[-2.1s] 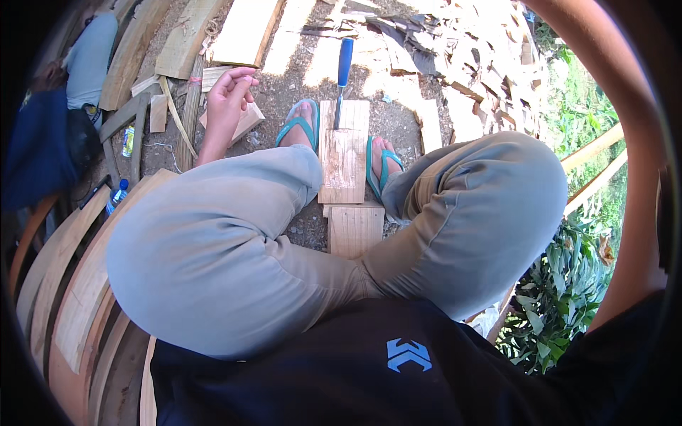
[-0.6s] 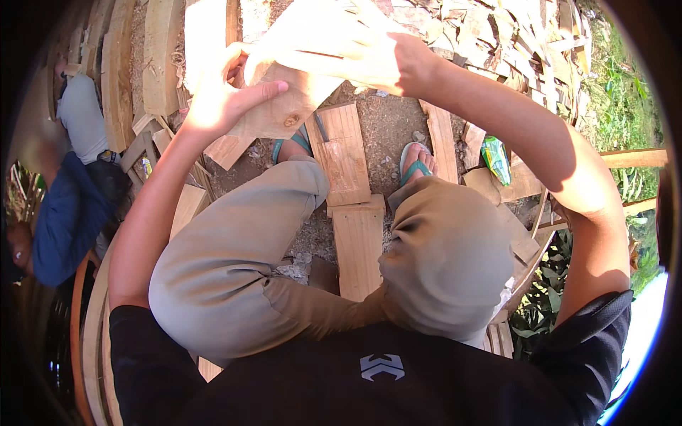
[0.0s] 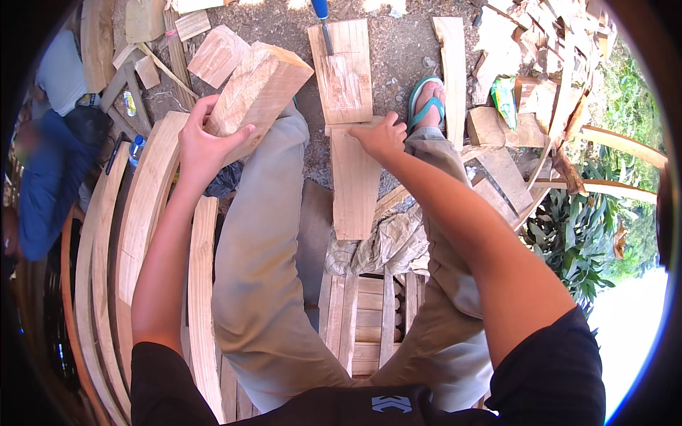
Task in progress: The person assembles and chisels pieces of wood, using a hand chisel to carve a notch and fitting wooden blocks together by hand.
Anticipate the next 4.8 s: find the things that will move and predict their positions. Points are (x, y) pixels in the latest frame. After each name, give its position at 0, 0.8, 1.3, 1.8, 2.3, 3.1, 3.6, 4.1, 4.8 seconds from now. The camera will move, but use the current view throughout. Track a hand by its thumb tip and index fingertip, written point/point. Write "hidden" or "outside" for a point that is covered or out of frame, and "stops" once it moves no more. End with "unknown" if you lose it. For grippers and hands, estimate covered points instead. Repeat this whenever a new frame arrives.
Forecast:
thick wooden block with a rough-cut face: (257, 98) (334, 92) (362, 125) (380, 142) (362, 139) (355, 138) (347, 136) (362, 130) (339, 135)
smooth tapered wooden block: (355, 181) (356, 181) (349, 193) (355, 199) (354, 190) (361, 190) (360, 184) (361, 186) (357, 181)
left hand: (250, 126)/(228, 99) (312, 113)/(307, 78) (345, 138)/(340, 103) (360, 153)/(362, 117) (317, 131)/(313, 122) (361, 191)/(333, 172) (348, 195)/(345, 187) (347, 195)/(346, 186) (345, 173)/(341, 161)
right hand: (354, 132)/(392, 119) (396, 163)/(382, 168) (389, 185)/(374, 194) (393, 198)/(381, 203) (394, 178)/(381, 181) (394, 158)/(392, 135) (387, 156)/(385, 141) (398, 130)/(396, 117) (384, 137)/(394, 137)

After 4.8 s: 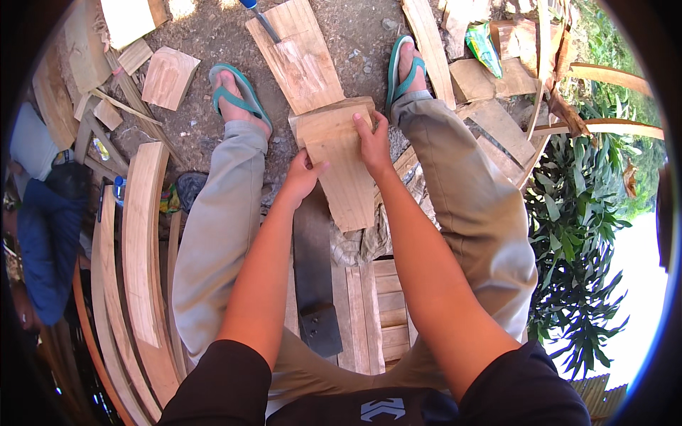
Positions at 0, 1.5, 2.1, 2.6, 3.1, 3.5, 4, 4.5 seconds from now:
smooth tapered wooden block: (341, 168) (358, 157) (352, 162) (337, 162) (336, 163) (336, 165) (338, 154) (336, 154)
left hand: (328, 163)/(322, 150) (349, 158)/(344, 144) (338, 173)/(332, 155) (311, 126)/(285, 123) (311, 144)/(287, 135) (312, 149)/(291, 140) (312, 121)/(298, 116) (300, 129)/(303, 131)
right hand: (359, 115)/(372, 112) (405, 121)/(405, 111) (392, 127)/(389, 116) (372, 119)/(363, 115) (368, 104)/(351, 116) (363, 89)/(346, 105) (353, 86)/(355, 109) (358, 120)/(361, 123)

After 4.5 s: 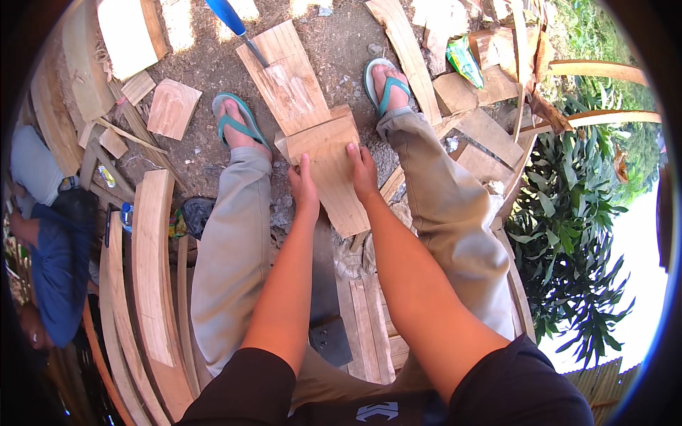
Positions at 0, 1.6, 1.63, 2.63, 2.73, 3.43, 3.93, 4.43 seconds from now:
smooth tapered wooden block: (332, 174) (346, 179) (346, 180) (361, 179) stops
left hand: (298, 153)/(300, 154) (318, 167)/(293, 162) (318, 168)/(294, 161) (276, 164)/(273, 149) (277, 156)/(276, 142) (287, 157)/(285, 142) (294, 167)/(286, 149) (291, 161)/(287, 143)
right hand: (351, 142)/(354, 143) (354, 156)/(376, 149) (353, 155)/(378, 146) (362, 111)/(367, 110) (348, 97)/(359, 101) (335, 108)/(345, 123) (349, 119)/(365, 112) (342, 170)/(363, 148)

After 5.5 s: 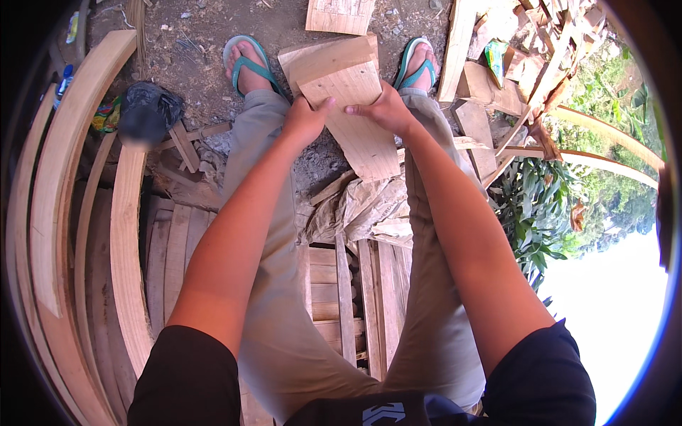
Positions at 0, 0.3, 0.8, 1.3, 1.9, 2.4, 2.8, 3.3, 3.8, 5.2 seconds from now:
smooth tapered wooden block: (350, 110) (331, 113) (340, 121) (341, 114) (343, 113) (346, 115) (349, 117) (351, 124) (347, 133) (353, 149)
left hand: (335, 101)/(319, 96) (306, 114)/(296, 109) (319, 106)/(298, 98) (320, 111)/(305, 104) (315, 111)/(308, 103) (320, 110)/(312, 102) (323, 108)/(315, 99) (324, 113)/(317, 104) (317, 124)/(310, 114) (317, 331)/(298, 349)
right hand: (347, 111)/(354, 86) (326, 119)/(337, 89) (334, 120)/(342, 92) (341, 118)/(352, 92) (344, 116)/(349, 92) (367, 68)/(394, 59) (265, 26)/(263, 30) (293, 66)/(302, 44) (308, 102)/(318, 61) (438, 363)/(444, 345)

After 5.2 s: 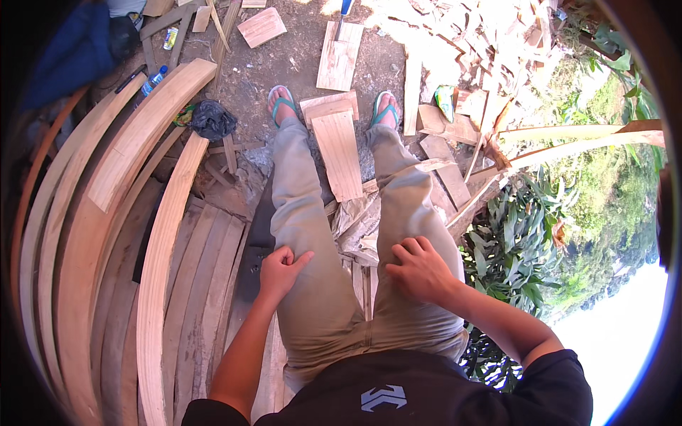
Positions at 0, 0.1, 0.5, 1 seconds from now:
left hand: (303, 252)/(288, 266) (306, 253)/(288, 269) (283, 283)/(269, 301) (196, 139)/(196, 158)
right hand: (392, 281)/(395, 266) (391, 271)/(396, 260) (386, 267)/(398, 252) (354, 207)/(351, 183)

